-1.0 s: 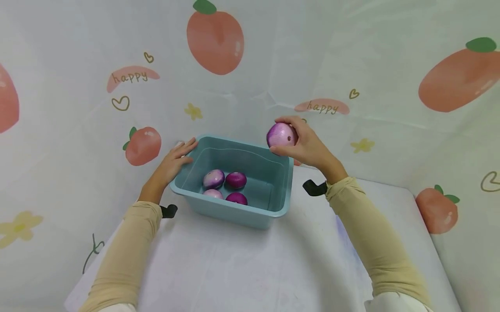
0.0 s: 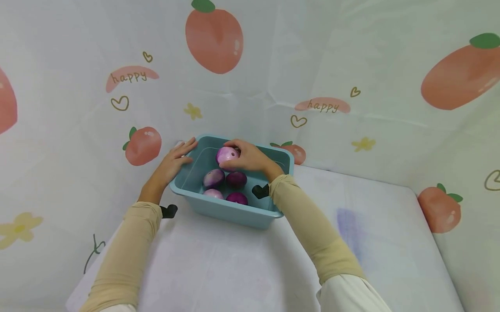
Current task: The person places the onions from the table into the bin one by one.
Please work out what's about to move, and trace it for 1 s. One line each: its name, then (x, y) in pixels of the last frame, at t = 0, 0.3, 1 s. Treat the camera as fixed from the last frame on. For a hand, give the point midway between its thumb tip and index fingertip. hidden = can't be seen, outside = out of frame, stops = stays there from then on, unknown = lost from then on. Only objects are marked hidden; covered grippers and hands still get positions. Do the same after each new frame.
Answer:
purple onion: (228, 158) (233, 165) (252, 178)
right hand: (220, 155) (225, 163) (244, 175)

